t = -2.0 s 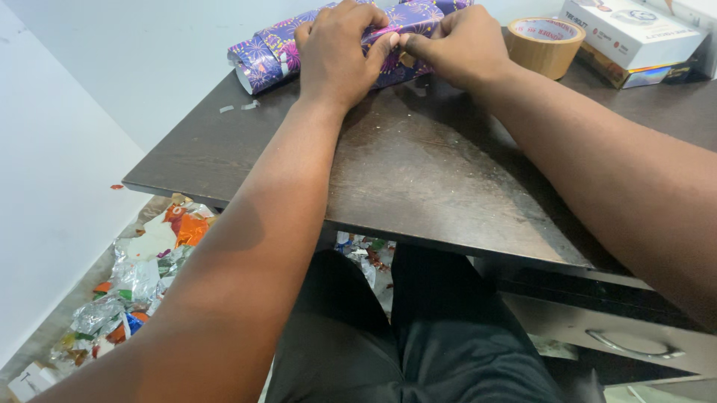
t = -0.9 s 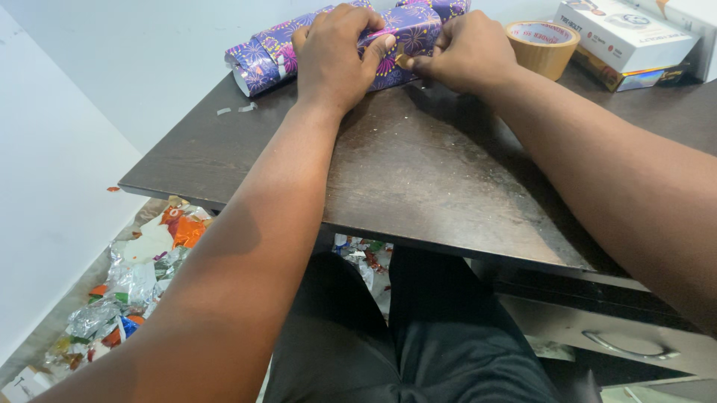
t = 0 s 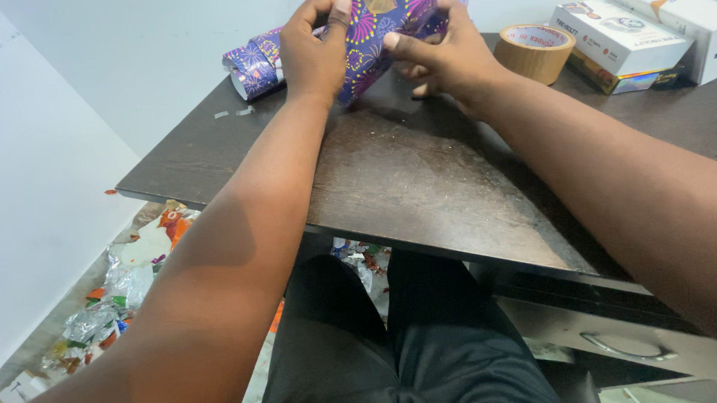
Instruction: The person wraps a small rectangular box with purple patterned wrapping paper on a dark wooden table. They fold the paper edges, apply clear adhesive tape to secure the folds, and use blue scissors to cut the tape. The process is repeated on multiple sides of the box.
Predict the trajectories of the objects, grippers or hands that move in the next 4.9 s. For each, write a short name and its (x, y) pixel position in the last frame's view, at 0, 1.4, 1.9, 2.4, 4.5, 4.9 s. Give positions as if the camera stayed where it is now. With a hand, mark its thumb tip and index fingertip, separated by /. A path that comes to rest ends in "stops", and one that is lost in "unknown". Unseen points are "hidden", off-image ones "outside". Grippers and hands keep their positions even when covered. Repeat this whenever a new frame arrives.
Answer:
small box wrapped in purple fireworks paper: (375, 39) (392, 34) (390, 26) (402, 32) (409, 25) (409, 16)
left hand: (347, 0)/(341, 9) (367, 11)/(370, 8) (359, 16)/(352, 6) (354, 6)/outside (398, 12)/(346, 1) (404, 24)/outside
right hand: (394, 44)/(423, 12) (440, 10)/(440, 14) (424, 7)/outside (403, 62)/(420, 13) (395, 28)/outside (400, 20)/outside

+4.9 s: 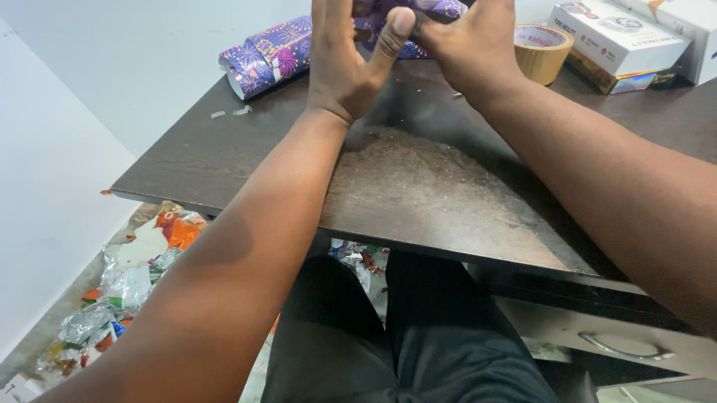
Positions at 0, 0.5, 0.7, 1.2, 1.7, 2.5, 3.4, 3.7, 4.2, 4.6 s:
small box wrapped in purple fireworks paper: (410, 16) (399, 12) (395, 13) (393, 26) (398, 25) (395, 31) (395, 29) (397, 33) (399, 33) (393, 31)
left hand: (406, 24)/outside outside outside (376, 8)/outside (370, 4)/outside (374, 16)/outside (376, 7)/outside (386, 2)/outside (381, 4)/(363, 0) (370, 4)/outside
right hand: (402, 20)/outside outside outside (411, 11)/outside outside (411, 2)/(401, 4) (410, 1)/outside (407, 7)/(407, 4) (402, 11)/outside (411, 18)/outside

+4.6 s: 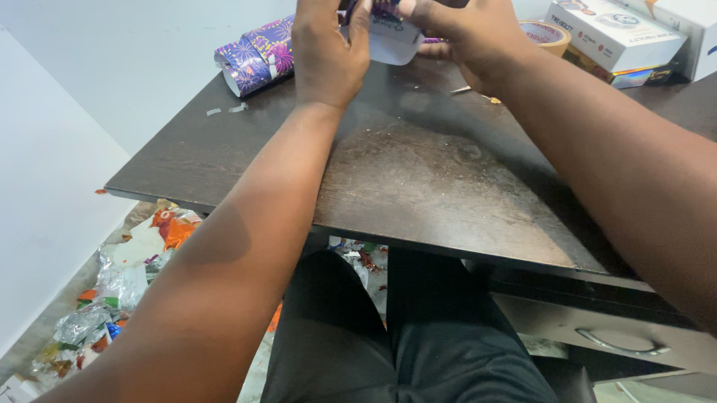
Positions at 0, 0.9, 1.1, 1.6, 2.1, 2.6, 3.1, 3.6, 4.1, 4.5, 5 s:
small box wrapped in purple fireworks paper: (391, 27) (400, 30) (402, 30) (403, 31) (405, 28) (388, 40) (380, 40) (374, 37) (394, 46) stops
left hand: outside (379, 3)/outside (382, 4)/outside (384, 7)/outside (385, 5)/outside (379, 8)/(389, 15) (363, 5)/(384, 13) outside/(377, 17) (386, 15)/(394, 11) (388, 17)/(389, 11) (388, 12)/(386, 5)
right hand: (409, 13)/outside (407, 21)/(410, 1) (405, 23)/(411, 11) (405, 29)/(417, 17) (397, 45)/(416, 7) (392, 63)/(405, 10) unknown

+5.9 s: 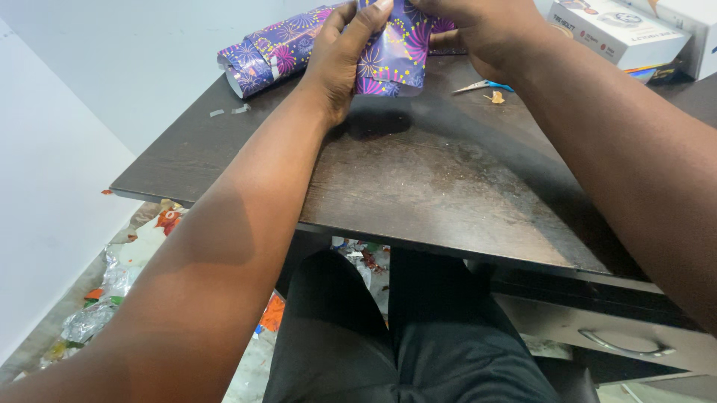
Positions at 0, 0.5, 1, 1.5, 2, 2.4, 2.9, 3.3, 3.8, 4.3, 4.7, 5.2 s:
small box wrapped in purple fireworks paper: (392, 45) (402, 57) (401, 56) (400, 55) (400, 55) (399, 55) (397, 55) (398, 55) (413, 44) (411, 35) (393, 36) (396, 39)
left hand: (379, 4)/(383, 4) (375, 2)/outside (390, 20)/(383, 16) (386, 19)/(382, 30) (384, 14)/(384, 33) (393, 15)/(388, 25) (388, 7)/(382, 14) outside/(386, 16) outside outside/(364, 23) (382, 17)/(389, 26) (383, 17)/(376, 22)
right hand: outside (416, 30)/(404, 24) (418, 30)/(407, 23) (417, 27)/(405, 14) (418, 26)/(402, 15) (412, 27)/(397, 20) (410, 25)/(396, 18) (413, 27)/(405, 16) (427, 4)/(410, 11) outside/(419, 3) (422, 9)/(411, 13) (407, 37)/(413, 9)

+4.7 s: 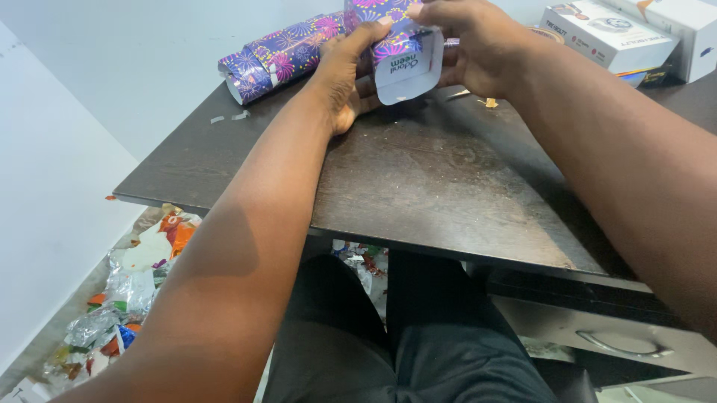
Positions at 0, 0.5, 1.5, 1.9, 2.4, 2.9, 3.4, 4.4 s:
small box wrapped in purple fireworks paper: (394, 43) (397, 46) (406, 48) (405, 49) (399, 50) (397, 45) (390, 32) (367, 24)
left hand: (383, 25)/(390, 33) (384, 25)/(377, 30) (397, 34)/(368, 16) (394, 38)/(367, 17) (386, 29)/(365, 17) (382, 20)/(388, 22) (366, 18)/(379, 22) (380, 21)/(369, 22)
right hand: (423, 17)/(411, 20) (408, 44)/(414, 16) (416, 58)/(423, 9) (418, 66)/(425, 10) (414, 64)/outside (412, 40)/(422, 6) (407, 24)/(403, 25) (413, 12)/(426, 5)

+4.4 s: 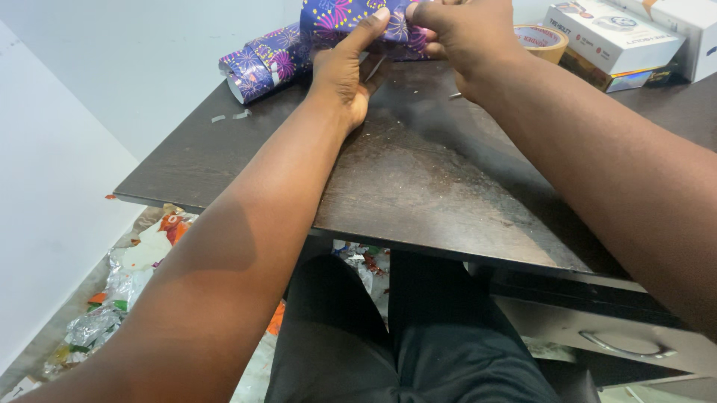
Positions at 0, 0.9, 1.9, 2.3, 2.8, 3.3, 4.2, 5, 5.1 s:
small box wrapped in purple fireworks paper: (364, 22) (439, 56) (404, 48) (398, 48) (400, 52) (398, 53) (400, 57) stops
left hand: (377, 19)/(367, 20) outside/(317, 2) (386, 22)/outside (380, 21)/outside (383, 31)/(377, 4) (381, 32)/(378, 3) (379, 24)/outside (386, 21)/(388, 1) (386, 24)/(389, 4)
right hand: (411, 10)/(424, 3) outside (439, 7)/outside (424, 13)/outside (428, 23)/outside (429, 21)/(410, 5) (430, 32)/(414, 7) (431, 7)/outside outside

